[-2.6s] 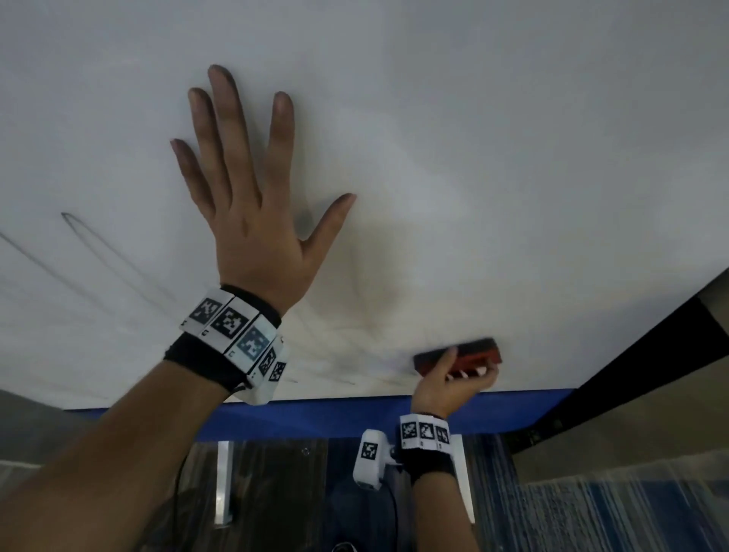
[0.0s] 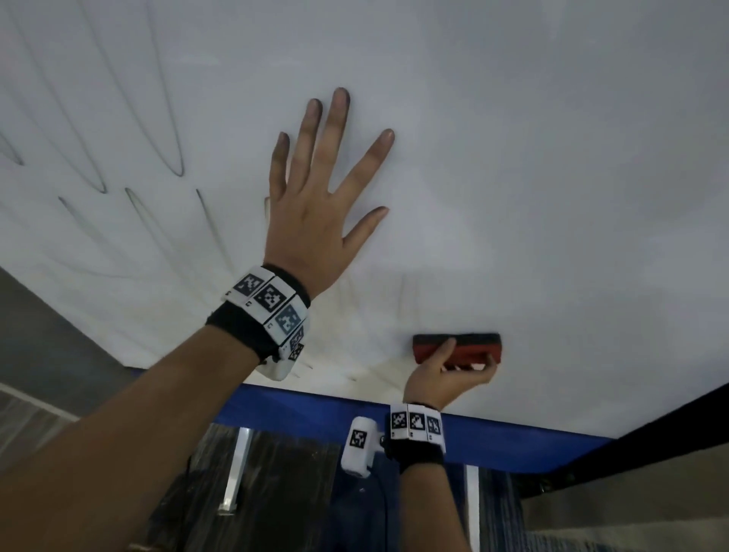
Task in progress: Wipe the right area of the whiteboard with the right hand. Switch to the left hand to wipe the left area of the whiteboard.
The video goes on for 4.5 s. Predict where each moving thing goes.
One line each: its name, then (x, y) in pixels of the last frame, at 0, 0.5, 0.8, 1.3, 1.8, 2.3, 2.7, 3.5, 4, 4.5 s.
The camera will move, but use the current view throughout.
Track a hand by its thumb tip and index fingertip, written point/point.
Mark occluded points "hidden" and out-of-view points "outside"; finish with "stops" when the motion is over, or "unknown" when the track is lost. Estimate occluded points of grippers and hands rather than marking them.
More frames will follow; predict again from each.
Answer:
red whiteboard eraser: hidden (423, 331) (412, 398) (403, 274) (365, 380) outside outside outside outside outside

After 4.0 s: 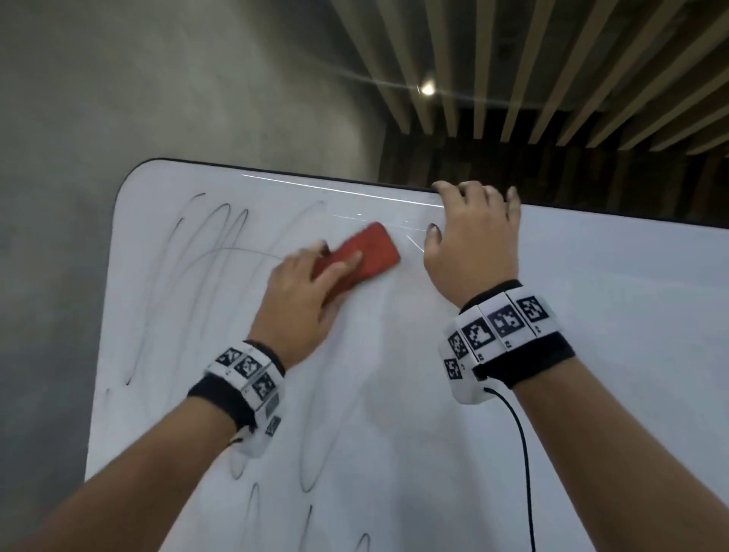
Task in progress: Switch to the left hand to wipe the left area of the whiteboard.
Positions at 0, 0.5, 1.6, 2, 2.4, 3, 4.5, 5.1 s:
red whiteboard eraser: (357, 261) (388, 393) (320, 294) (161, 199) (171, 207) (141, 249) (103, 372) (122, 331)
left hand: (343, 288)/(350, 253) (359, 402)/(389, 389) (305, 322)/(315, 290) (176, 220)/(155, 203) (177, 236)/(158, 213) (162, 264)/(134, 249) (126, 379)/(108, 374) (141, 339)/(112, 334)
right hand: (434, 223)/(441, 183) (434, 222)/(443, 187) (403, 217)/(421, 182) (341, 235)/(354, 189) (327, 234)/(349, 187) (327, 236)/(348, 187) (327, 245)/(347, 193) (329, 250)/(348, 197)

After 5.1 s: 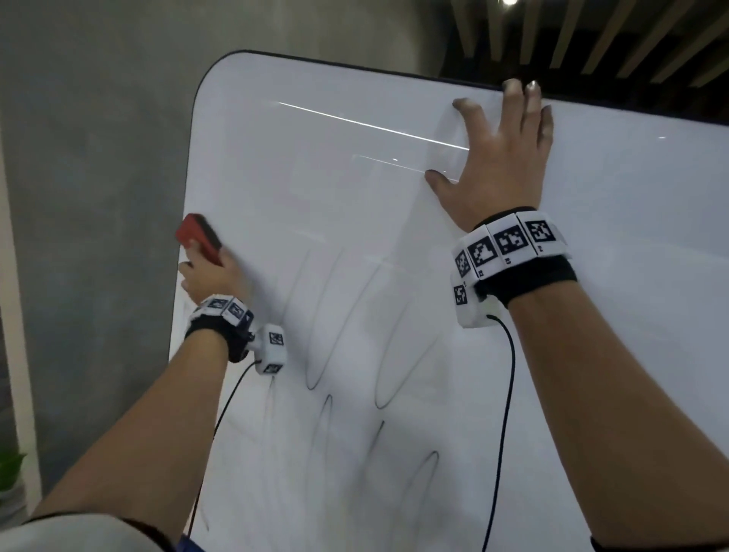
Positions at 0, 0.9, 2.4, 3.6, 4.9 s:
red whiteboard eraser: (202, 241) (337, 223) (221, 311) (237, 307) (323, 303)
left hand: (220, 251)/(192, 244) (343, 247)/(323, 210) (242, 317)/(213, 316) (259, 319)/(229, 310) (349, 322)/(316, 299)
right hand: (434, 168)/(468, 104) (437, 174)/(468, 106) (480, 244)/(513, 175) (469, 243)/(504, 181) (609, 358)/(652, 303)

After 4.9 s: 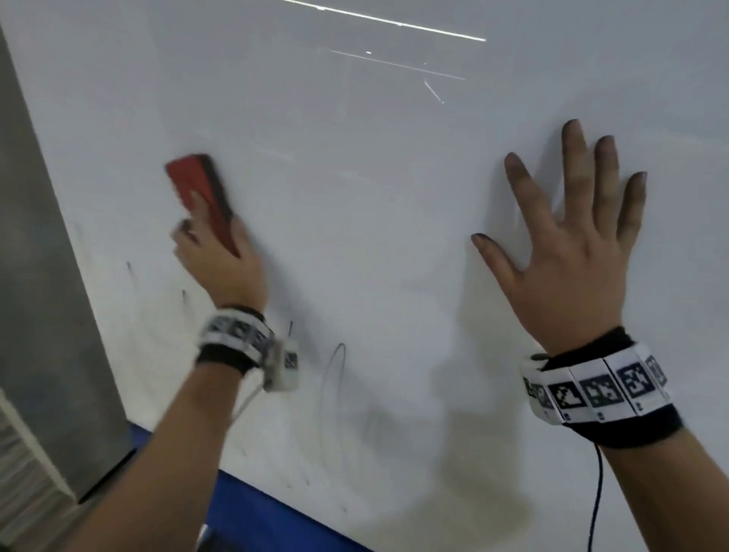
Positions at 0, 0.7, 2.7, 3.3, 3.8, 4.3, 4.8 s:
red whiteboard eraser: (204, 203) (194, 266) (302, 306) (335, 414) (337, 509) (323, 475) (351, 384)
left hand: (237, 222)/(198, 200) (221, 277)/(188, 268) (316, 332)/(292, 306) (353, 420)/(320, 406) (338, 500)/(329, 509) (337, 472)/(313, 472) (371, 404)/(343, 381)
right hand: (481, 226)/(526, 157) (486, 225)/(526, 160) (454, 332)/(487, 276) (424, 393)/(422, 353) (406, 405)/(413, 363) (411, 408)/(415, 369) (362, 363)/(366, 327)

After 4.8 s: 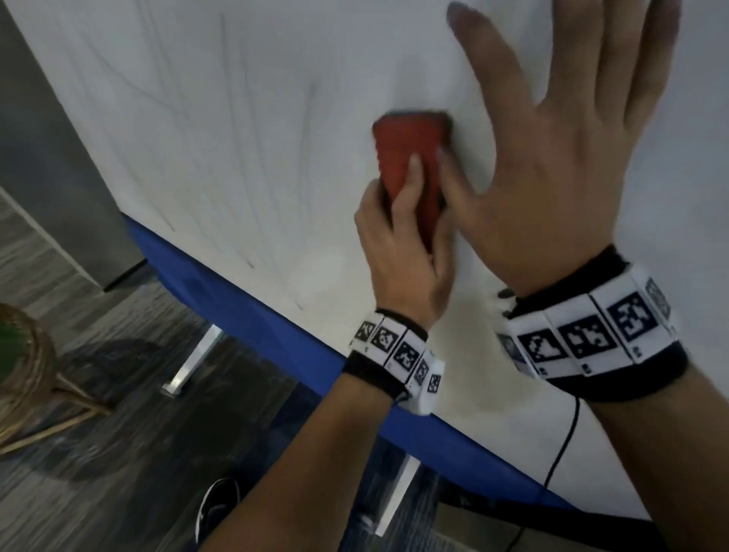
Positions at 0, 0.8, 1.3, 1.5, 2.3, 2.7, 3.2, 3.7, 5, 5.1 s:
red whiteboard eraser: (412, 173) (286, 285) (259, 42) (284, 185) (267, 262) (265, 243) (241, 125) (216, 154) (230, 218) (193, 132)
left hand: (439, 211)/(402, 164) (294, 281)/(279, 289) (304, 69)/(252, 50) (316, 192)/(277, 186) (275, 260)/(255, 262) (268, 235)/(249, 243) (267, 140)/(220, 114) (230, 149)/(198, 144) (236, 208)/(214, 211) (206, 128)/(175, 120)
right hand: (462, 104)/(493, 17) (467, 176)/(491, 82) (460, 222)/(473, 140) (455, 228)/(469, 147) (401, 177)/(390, 87) (404, 182)/(390, 92) (416, 197)/(393, 110) (326, 124)/(296, 9) (353, 149)/(305, 43) (350, 146)/(303, 40)

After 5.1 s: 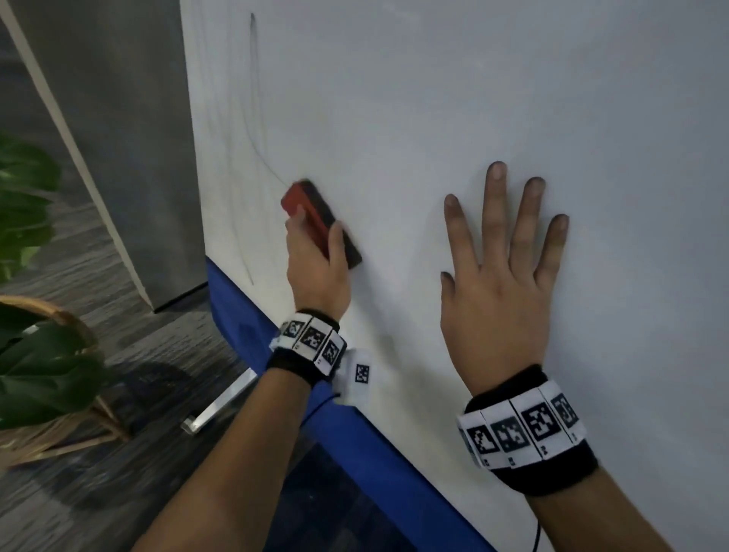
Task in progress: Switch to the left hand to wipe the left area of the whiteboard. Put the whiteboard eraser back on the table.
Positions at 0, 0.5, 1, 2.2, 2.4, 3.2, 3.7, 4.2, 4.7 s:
red whiteboard eraser: (319, 223) (284, 302) (338, 79) (270, 23) (207, 100) (239, 238) (266, 247) (330, 363) (523, 29)
left hand: (334, 224)/(304, 210) (296, 303)/(278, 305) (363, 114)/(323, 67) (293, 50)/(252, 8) (226, 106)/(199, 94) (241, 232)/(225, 237) (273, 243)/(253, 242) (324, 346)/(321, 355) (548, 119)/outside
right hand: (475, 272)/(467, 190) (458, 274)/(445, 201) (421, 186)/(408, 130) (395, 122)/(378, 43) (398, 124)/(382, 36) (388, 136)/(379, 42) (395, 138)/(378, 39) (371, 147)/(378, 41) (599, 130)/(634, 47)

